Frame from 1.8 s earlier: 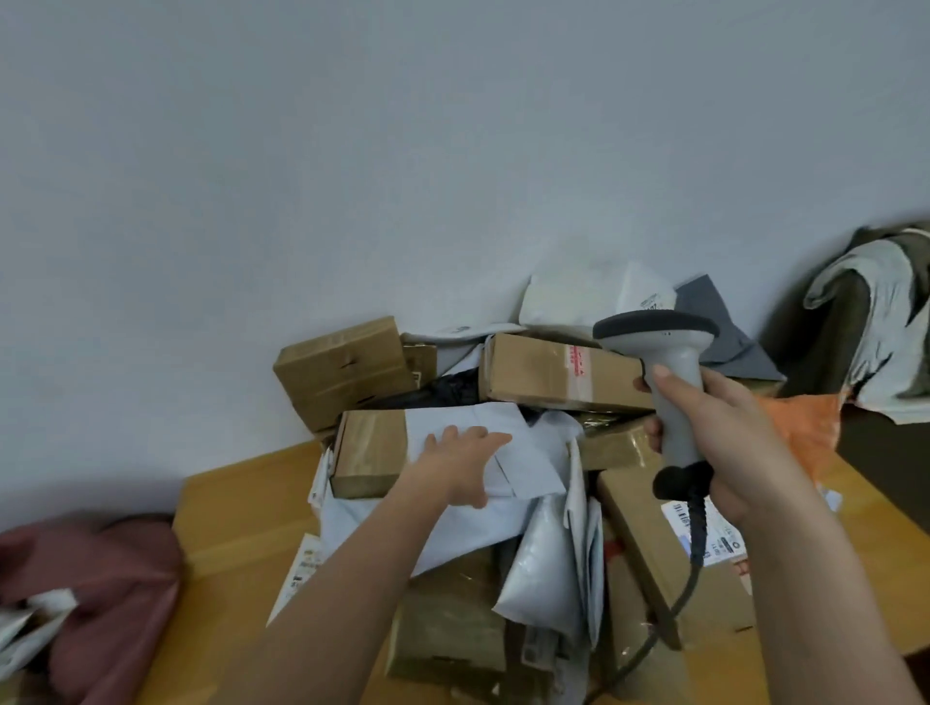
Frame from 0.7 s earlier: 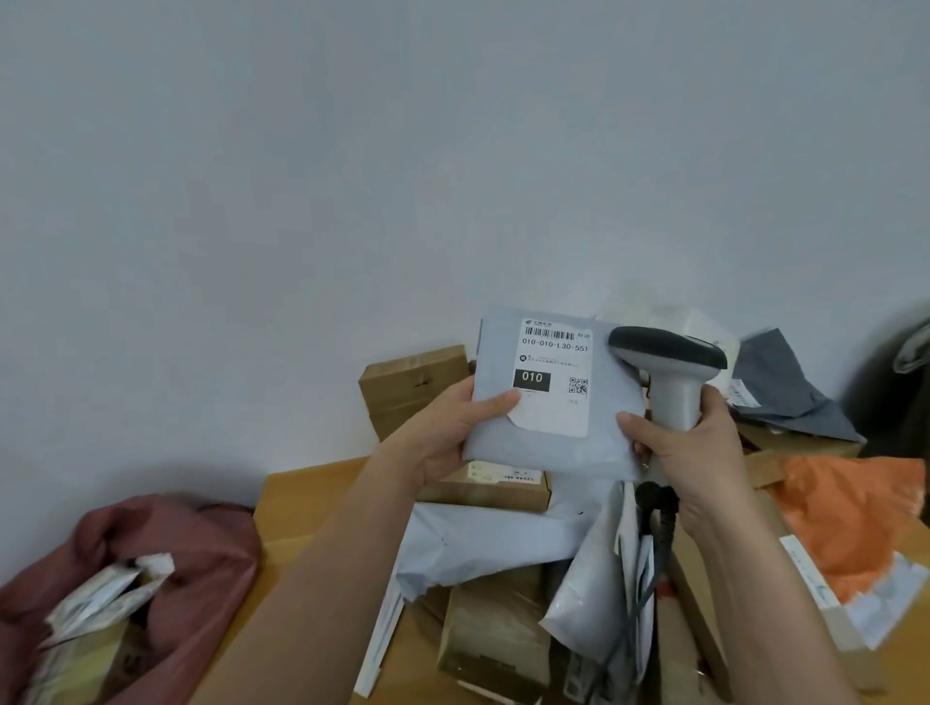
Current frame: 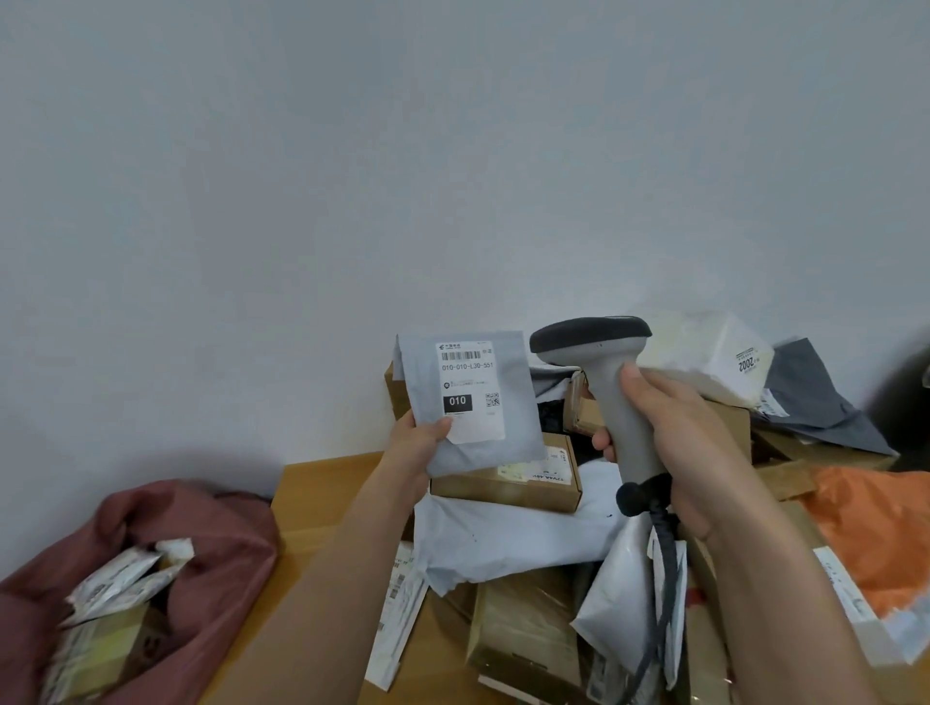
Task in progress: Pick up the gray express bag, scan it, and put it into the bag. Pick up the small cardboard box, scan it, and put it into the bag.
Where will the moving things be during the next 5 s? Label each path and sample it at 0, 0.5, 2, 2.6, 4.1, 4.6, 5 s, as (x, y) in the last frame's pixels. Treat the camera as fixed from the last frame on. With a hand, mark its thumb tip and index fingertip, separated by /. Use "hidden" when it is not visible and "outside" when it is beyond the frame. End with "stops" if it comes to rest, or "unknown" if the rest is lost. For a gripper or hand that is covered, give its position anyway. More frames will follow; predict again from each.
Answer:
handheld barcode scanner: (610, 381) (622, 366) (271, 485) (413, 444) (684, 383) (689, 376) (685, 357)
small gray express bag: (469, 401) (443, 403) (108, 573) (118, 586) stops
small brown cardboard box: (511, 474) (511, 474) (511, 474) (511, 474) (582, 329) (574, 337) (549, 370)
left hand: (452, 421)/(446, 406) (430, 425)/(420, 410) (90, 563)/(38, 602) (291, 467)/(290, 462) (588, 382)/(582, 375) (544, 366)/(540, 370) (541, 362)/(537, 380)
right hand: (621, 357)/(587, 381) (638, 335)/(590, 371) (271, 466)/(258, 489) (417, 425)/(400, 443) (634, 373)/(677, 370) (639, 384)/(678, 368) (618, 399)/(675, 351)

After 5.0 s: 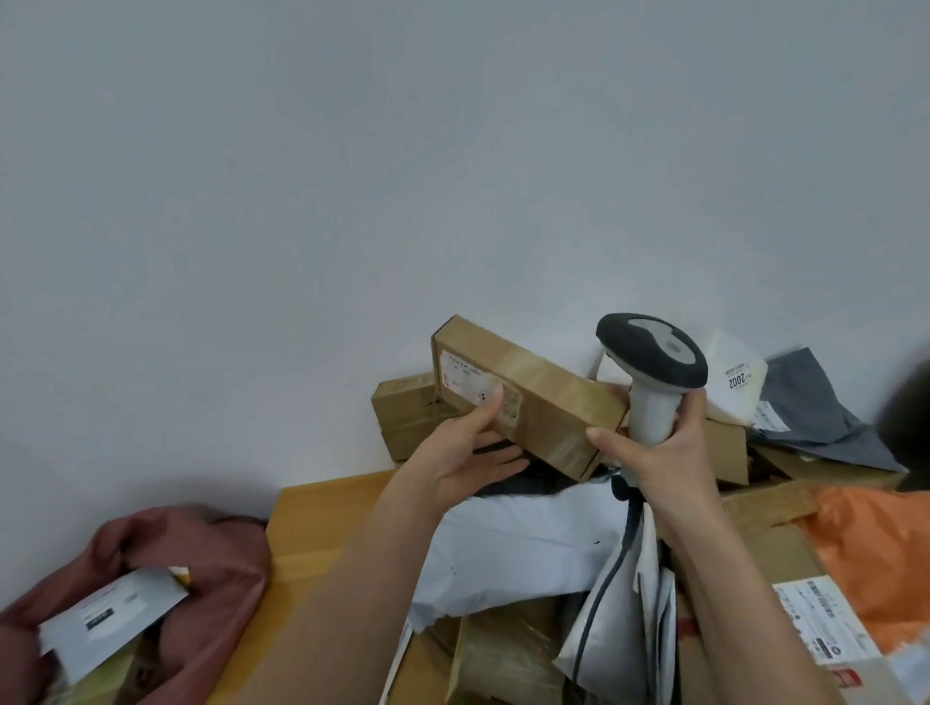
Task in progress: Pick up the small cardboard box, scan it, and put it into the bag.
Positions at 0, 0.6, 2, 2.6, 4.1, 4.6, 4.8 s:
handheld barcode scanner: (654, 385) (666, 403) (624, 424) (674, 412) (215, 502) (462, 479) (580, 490)
small brown cardboard box: (526, 395) (507, 404) (460, 455) (467, 455) (119, 587) stops
left hand: (509, 392)/(512, 407) (487, 401)/(484, 383) (461, 498)/(447, 494) (475, 487)/(453, 496) (131, 604)/(140, 604) (358, 482)/(362, 481) (468, 522)/(462, 492)
right hand: (587, 430)/(644, 379) (606, 419)/(658, 387) (633, 407)/(601, 431) (689, 394)/(640, 421) (212, 491)/(206, 508) (460, 465)/(450, 474) (580, 474)/(559, 484)

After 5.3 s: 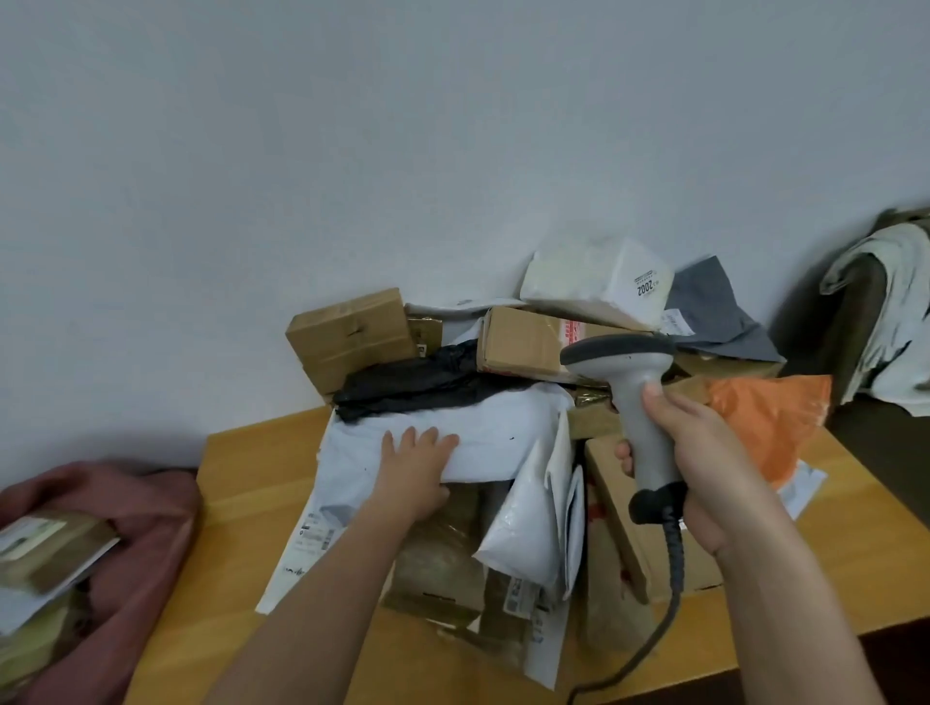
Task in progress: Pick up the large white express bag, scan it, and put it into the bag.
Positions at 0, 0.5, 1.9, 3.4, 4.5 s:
handheld barcode scanner: (635, 392) (613, 363) (579, 351) (560, 343) (596, 313)
large white express bag: (443, 443) (416, 395) (340, 321) (348, 374) (379, 394)
left hand: (440, 481)/(453, 428) (373, 373)/(396, 361) (230, 379)/(235, 362) (279, 304)/(342, 282) (301, 446)/(293, 424)
right hand: (637, 378)/(614, 391) (614, 348)/(588, 363) (527, 357)/(552, 349) (475, 365)/(557, 318) (520, 334)/(557, 324)

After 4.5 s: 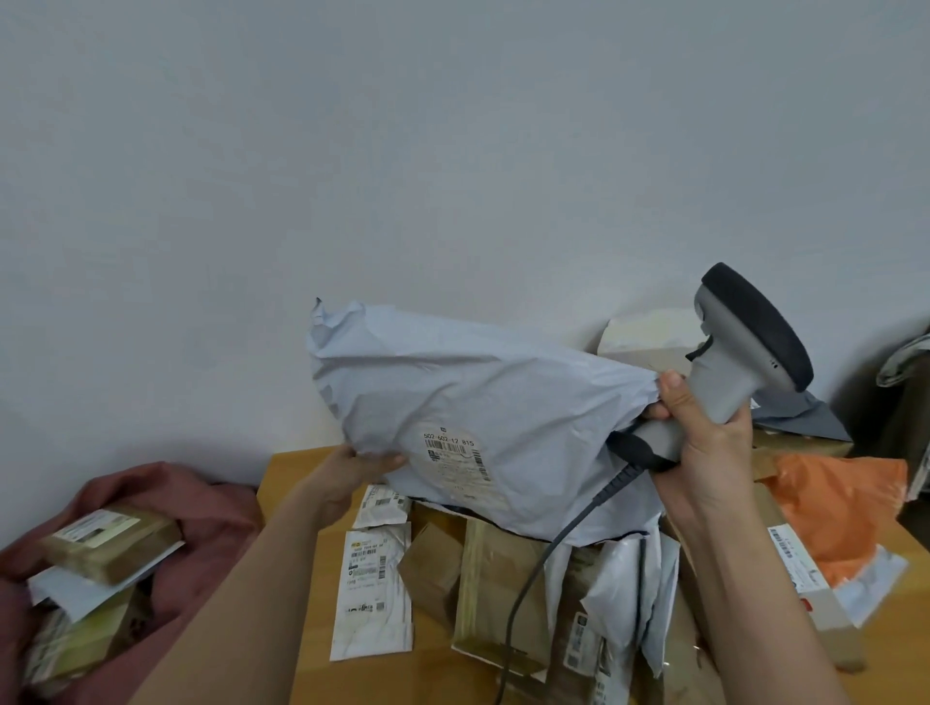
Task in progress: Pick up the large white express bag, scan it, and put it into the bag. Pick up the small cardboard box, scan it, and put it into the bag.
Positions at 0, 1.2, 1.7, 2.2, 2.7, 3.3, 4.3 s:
handheld barcode scanner: (729, 360) (540, 409) (557, 398) (381, 432) (164, 466) (173, 457) (574, 456)
large white express bag: (487, 422) (429, 437) (422, 436) (142, 510) (78, 559) (91, 561) (85, 564)
left hand: (414, 460)/(397, 442) (393, 465)/(380, 464) (371, 466)/(361, 461) (123, 571)/(163, 569) (56, 624)/(53, 637) (51, 589)/outside (469, 508)/(451, 499)
right hand: (661, 372)/(687, 368) (549, 394)/(527, 421) (564, 378)/(529, 404) (366, 430)/(355, 438) (138, 467)/(158, 477) (151, 457)/(170, 460) (559, 442)/(553, 445)

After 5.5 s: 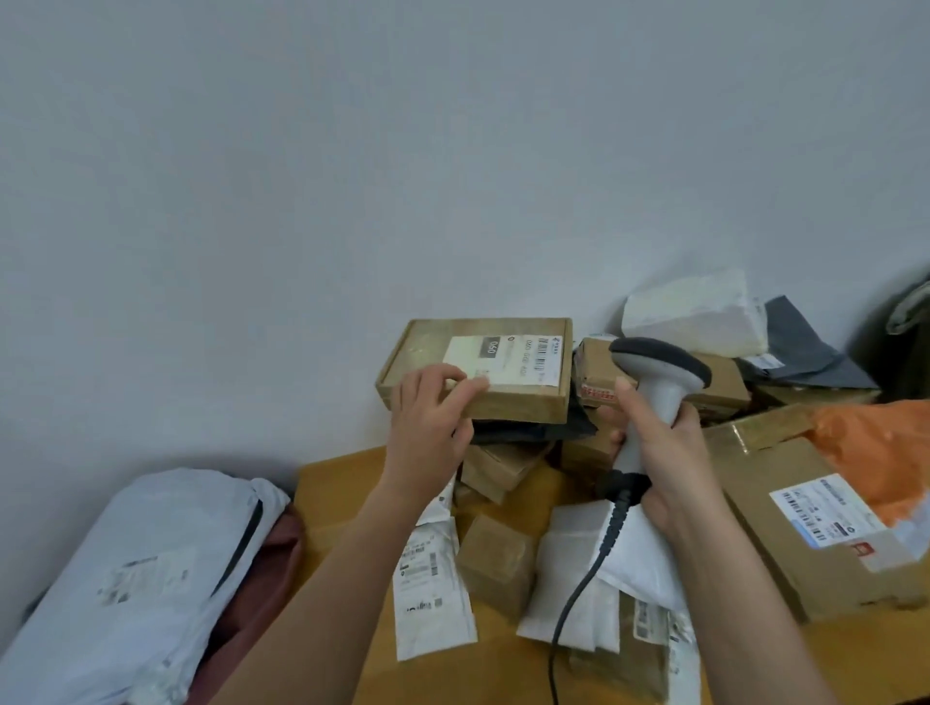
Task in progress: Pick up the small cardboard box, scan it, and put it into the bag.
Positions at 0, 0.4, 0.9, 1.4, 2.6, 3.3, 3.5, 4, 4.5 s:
handheld barcode scanner: (654, 395) (614, 390) (563, 379) (563, 416) (341, 500) (338, 488) (335, 488) (292, 559) (258, 587)
small taped cardboard box: (477, 369) (476, 377) (482, 455) (417, 468) (231, 580) (121, 627) (98, 595) (96, 551) (87, 562)
left hand: (456, 415)/(472, 378) (453, 423)/(463, 393) (462, 483)/(439, 396) (413, 484)/(402, 489) (266, 574)/(272, 575) (157, 649)/(148, 660) (137, 623)/(125, 631) (150, 579)/(154, 577) (159, 601)/(155, 592)
right hand: (618, 374)/(637, 376) (553, 388)/(611, 372) (519, 451)/(558, 371) (555, 404)/(542, 418) (332, 481)/(322, 515) (301, 530)/(309, 512) (295, 523)/(303, 505) (254, 579)/(264, 568) (224, 610)/(227, 607)

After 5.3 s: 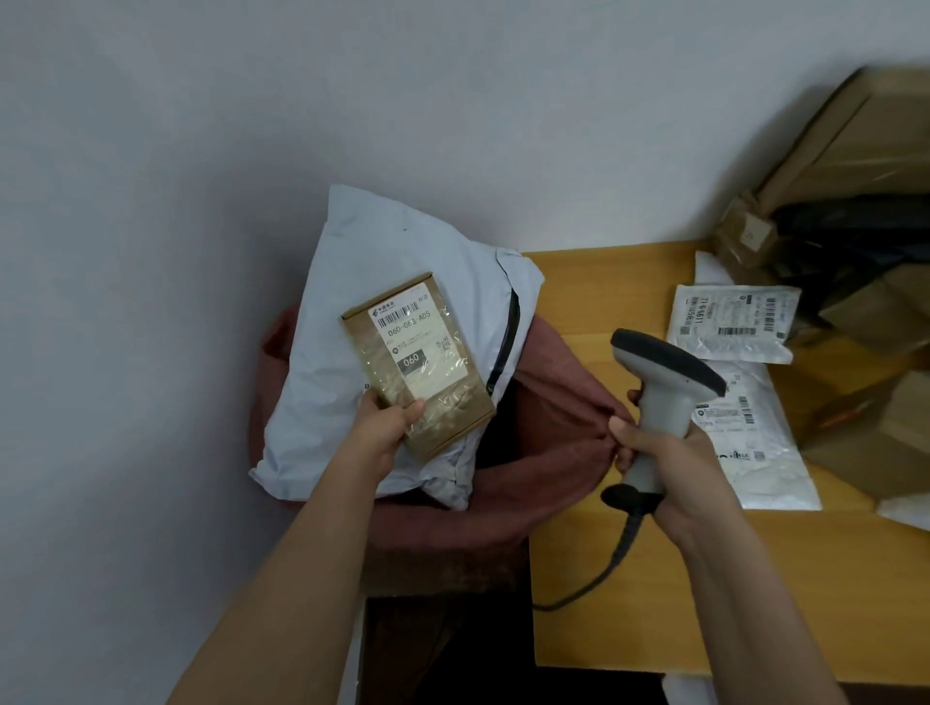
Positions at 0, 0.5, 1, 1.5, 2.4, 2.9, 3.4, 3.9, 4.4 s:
handheld barcode scanner: (663, 404) (656, 374) (655, 376) (647, 356) (660, 327) (637, 337) (579, 315) (542, 349) (567, 286)
large white express bag: (378, 342) (378, 342) (395, 356) (396, 412) (385, 454) (375, 430) (400, 384) (346, 417) (346, 417)
small taped cardboard box: (417, 365) (475, 410) (482, 412) stops
red cloth sack: (443, 443) (443, 443) (443, 443) (440, 425) (444, 428) (437, 414) (415, 402) (413, 397) (413, 390)
left hand: (426, 409)/(404, 388) (460, 460)/(440, 405) (399, 319)/(293, 297) (388, 361)/(405, 336) (434, 411)/(454, 390) (449, 339)/(397, 273) (412, 385)/(403, 371) (342, 430)/(289, 458) (194, 381)/(210, 374)
right hand: (604, 423)/(621, 402) (596, 377)/(614, 358) (603, 383)/(615, 367) (595, 353)/(605, 353) (610, 348)/(614, 317) (594, 362)/(587, 337) (525, 344)/(530, 316) (491, 374)/(501, 354) (526, 313)/(532, 299)

